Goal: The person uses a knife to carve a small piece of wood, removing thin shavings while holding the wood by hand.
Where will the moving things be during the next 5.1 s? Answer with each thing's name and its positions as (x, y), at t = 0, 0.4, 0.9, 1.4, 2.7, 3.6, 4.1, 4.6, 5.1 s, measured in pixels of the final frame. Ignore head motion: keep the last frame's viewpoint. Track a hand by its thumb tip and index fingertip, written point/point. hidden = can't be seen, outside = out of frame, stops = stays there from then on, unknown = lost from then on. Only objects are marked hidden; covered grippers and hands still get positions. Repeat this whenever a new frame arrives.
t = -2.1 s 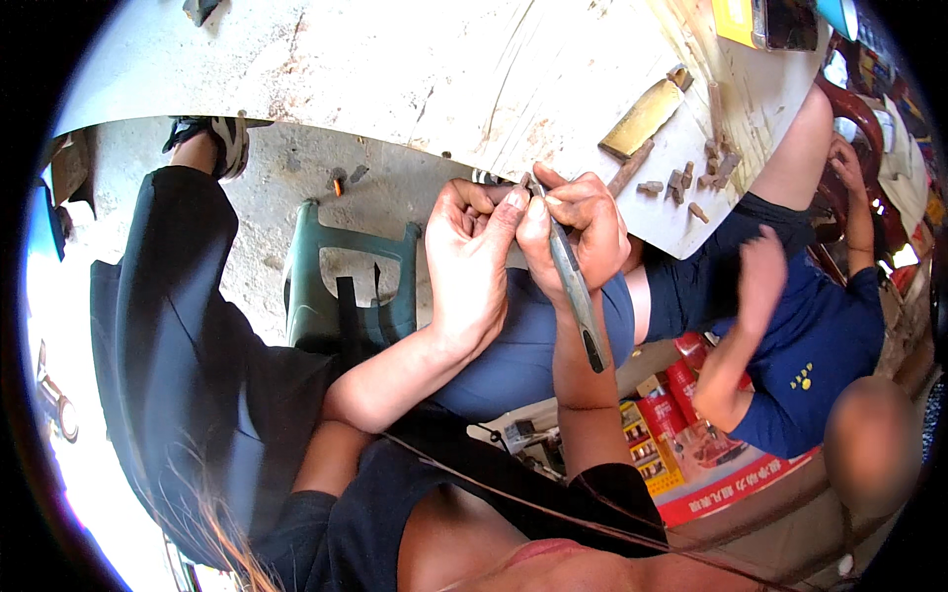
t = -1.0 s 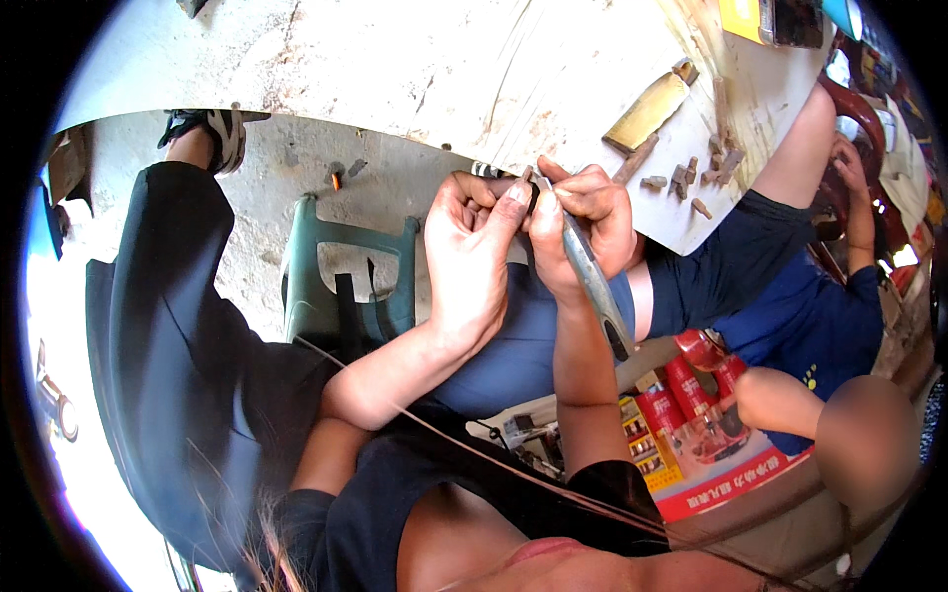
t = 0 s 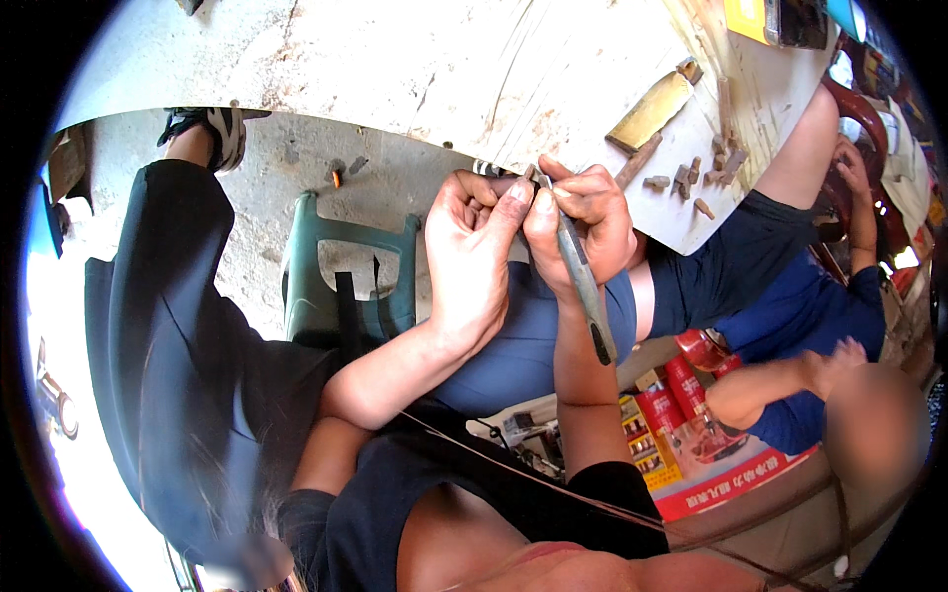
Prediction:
silver utility knife: (581, 272) (597, 269) (633, 262) (678, 306) (543, 527) outside (621, 477) (649, 237) (658, 188)
small brown piece of wood: (527, 175) (528, 175) (529, 174) (538, 232) (544, 534) outside (586, 388) (534, 182) (533, 179)
left hand: (519, 191)/(498, 204) (521, 190)/(500, 206) (523, 190)/(495, 209) (537, 251)/(515, 226) (534, 537)/(546, 532) outside (568, 400)/(565, 378) (534, 197)/(533, 176) (539, 203)/(523, 183)
right hand: (534, 190)/(562, 198) (542, 197)/(567, 208) (580, 194)/(597, 198) (651, 234)/(656, 237) (550, 531)/(546, 522) outside (631, 442)/(648, 419) (574, 172)/(583, 144) (587, 162)/(608, 167)

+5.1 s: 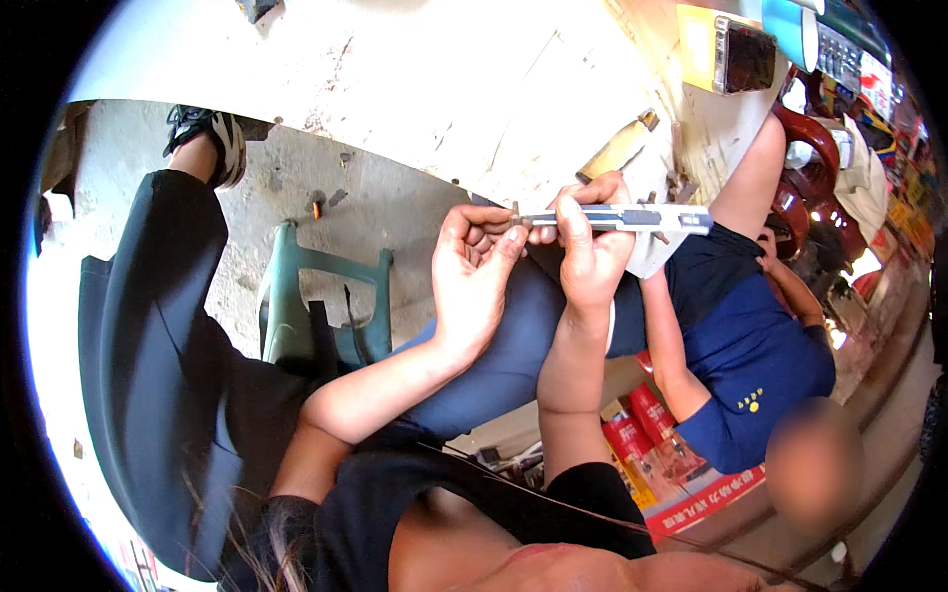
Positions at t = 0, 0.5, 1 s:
right hand: (562, 198)/(578, 202) (547, 192)/(569, 201) (540, 193)/(567, 199)

